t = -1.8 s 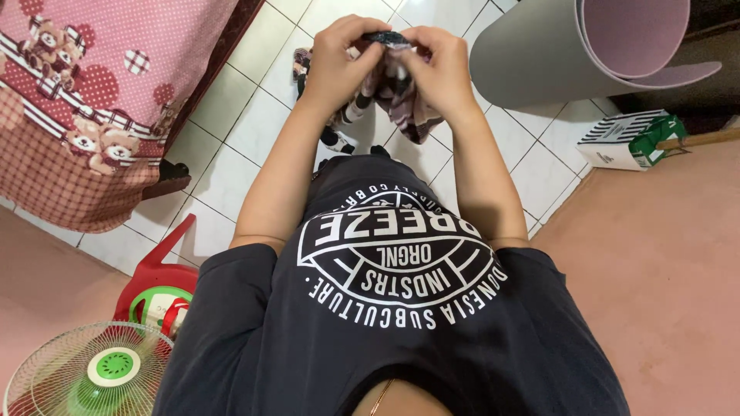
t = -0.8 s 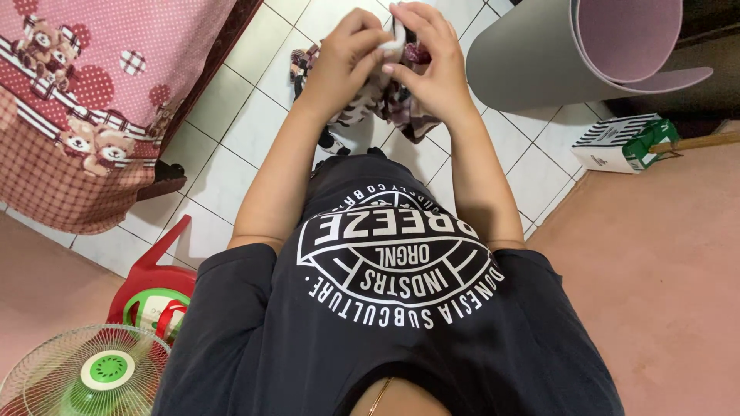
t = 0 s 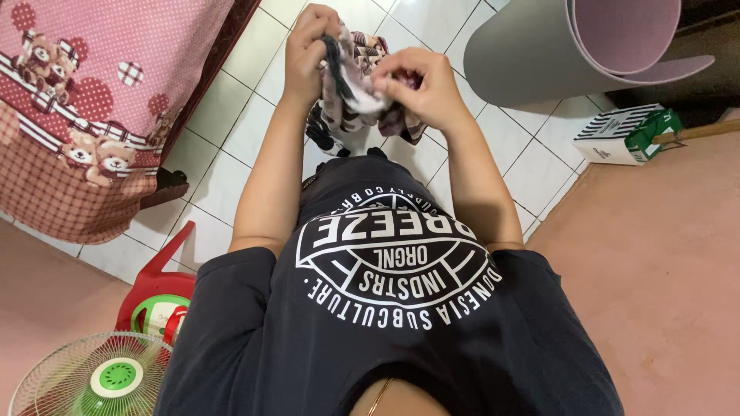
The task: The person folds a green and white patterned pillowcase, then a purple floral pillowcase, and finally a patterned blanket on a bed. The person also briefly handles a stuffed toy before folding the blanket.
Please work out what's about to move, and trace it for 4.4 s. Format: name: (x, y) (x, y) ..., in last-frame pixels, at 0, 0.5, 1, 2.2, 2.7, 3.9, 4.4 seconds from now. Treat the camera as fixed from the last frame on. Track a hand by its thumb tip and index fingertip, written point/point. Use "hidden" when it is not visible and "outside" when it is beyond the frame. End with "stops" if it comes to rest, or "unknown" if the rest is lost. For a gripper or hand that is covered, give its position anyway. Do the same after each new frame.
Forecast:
purple and beige patterned blanket: (356, 95) (366, 108) (367, 92) (365, 90) (371, 97) (367, 94) (367, 92)
left hand: (329, 44)/(337, 47) (344, 84)/(339, 84) (358, 59)/(354, 44) (344, 59)/(348, 29) (367, 56)/(379, 46) (368, 45)/(369, 40) (353, 48)/(353, 30)
right hand: (375, 79)/(376, 74) (384, 72)/(378, 73) (415, 36)/(407, 28) (416, 42)/(405, 38) (391, 64)/(380, 48) (390, 63)/(383, 42) (406, 41)/(394, 34)

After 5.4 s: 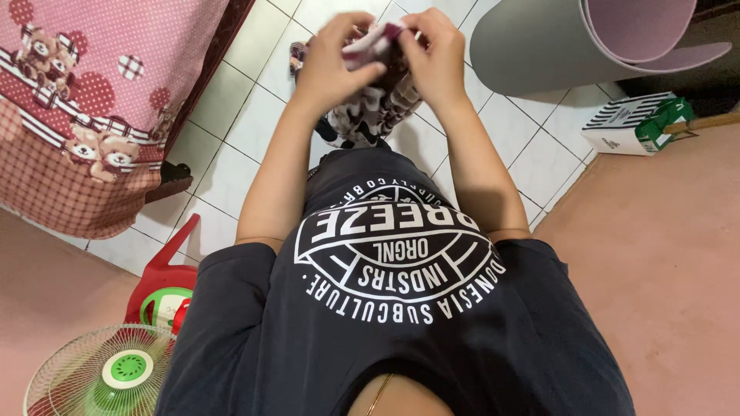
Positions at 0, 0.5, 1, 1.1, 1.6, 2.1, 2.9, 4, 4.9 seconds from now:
purple and beige patterned blanket: (370, 98) (370, 91) (369, 95) (369, 92) (371, 91) (371, 91) (366, 91) (355, 87) (364, 91)
left hand: (377, 67)/(374, 28) (371, 38)/(372, 29) (372, 60)/(378, 40) (364, 50)/(376, 35) (360, 64)/(360, 45) (352, 38)/(355, 36) (351, 34)/(356, 31) (304, 10)/outside (367, 43)/(359, 22)
right hand: (405, 31)/(396, 30) (399, 57)/(388, 46) (391, 50)/(380, 40) (387, 52)/(386, 43) (417, 39)/(398, 24) (408, 61)/(399, 34) (385, 62)/(382, 55) (394, 73)/(396, 56) (381, 42)/(376, 27)

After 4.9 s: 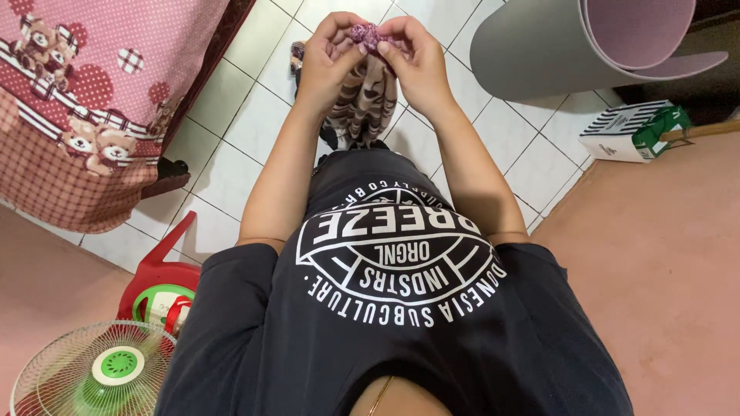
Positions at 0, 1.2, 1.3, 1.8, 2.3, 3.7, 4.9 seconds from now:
purple and beige patterned blanket: (364, 92) (372, 91) (375, 92) (374, 102) (359, 94) (366, 87) (362, 75)
left hand: (368, 45)/(361, 24) (373, 51)/(376, 30) (379, 53)/(380, 32) (383, 62)/(388, 43) (355, 45)/(358, 25) (303, 0)/outside (263, 6)/outside
right hand: (382, 45)/(377, 30) (382, 49)/(391, 38) (383, 47)/(393, 41) (382, 55)/(381, 41) (369, 80)/(375, 66) (399, 51)/(411, 57) (429, 35)/(444, 41)

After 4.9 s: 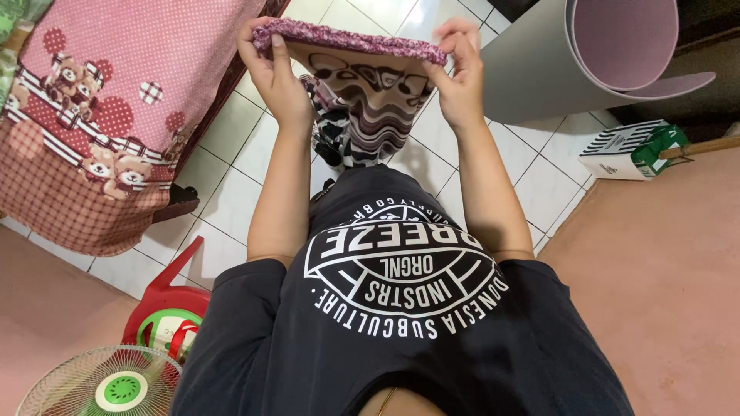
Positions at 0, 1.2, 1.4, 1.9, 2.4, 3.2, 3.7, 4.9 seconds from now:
purple and beige patterned blanket: (363, 95) (365, 125) (361, 125) (348, 113) (353, 122) (352, 92) (360, 85) (367, 93)
left hand: (272, 36)/(266, 22) (365, 83)/(371, 68) (366, 81)/(365, 72) (330, 63)/(323, 59) (351, 73)/(341, 72) (306, 48)/(301, 47) (246, 38)/(250, 32) (313, 58)/(321, 51)
right hand: (424, 58)/(438, 63) (379, 95)/(383, 86) (380, 110)/(380, 115) (406, 70)/(402, 75) (368, 86)/(371, 55) (440, 48)/(429, 30) (429, 64)/(433, 39) (408, 67)/(416, 66)

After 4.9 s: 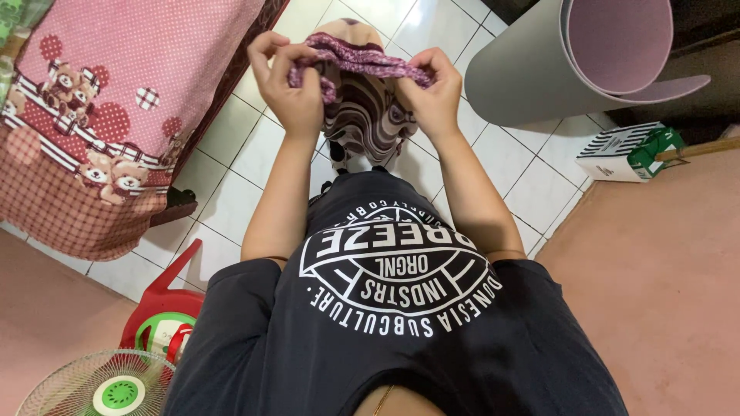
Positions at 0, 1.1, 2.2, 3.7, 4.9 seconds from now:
purple and beige patterned blanket: (361, 98) (361, 117) (356, 108) (366, 120) (356, 111)
left hand: (307, 64)/(314, 57) (365, 83)/(354, 82) (313, 54)/(312, 58) (366, 77)/(369, 77) (340, 62)/(345, 63)
right hand: (402, 73)/(410, 71) (380, 119)/(379, 112) (418, 84)/(409, 68) (379, 88)/(379, 81) (375, 111)/(376, 105)

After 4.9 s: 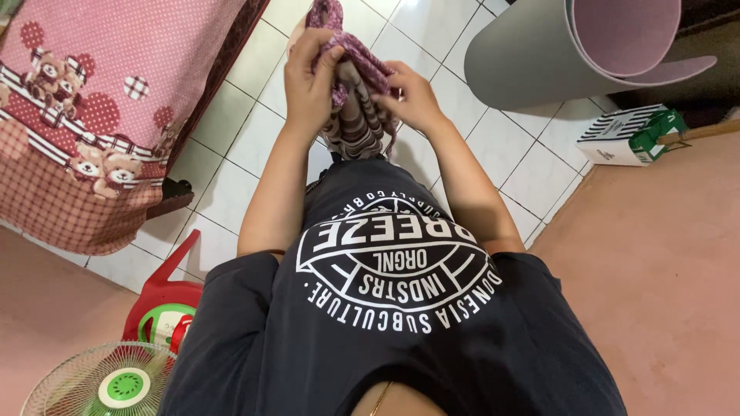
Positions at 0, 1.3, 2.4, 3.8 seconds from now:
purple and beige patterned blanket: (354, 98) (353, 83) (353, 112) (355, 107)
left hand: (336, 46)/(342, 48) (270, 21)/(280, 27) (345, 65)/(349, 59) (346, 62)/(348, 59)
right hand: (373, 97)/(374, 91) (429, 53)/(444, 38) (361, 91)/(372, 85) (395, 68)/(388, 64)

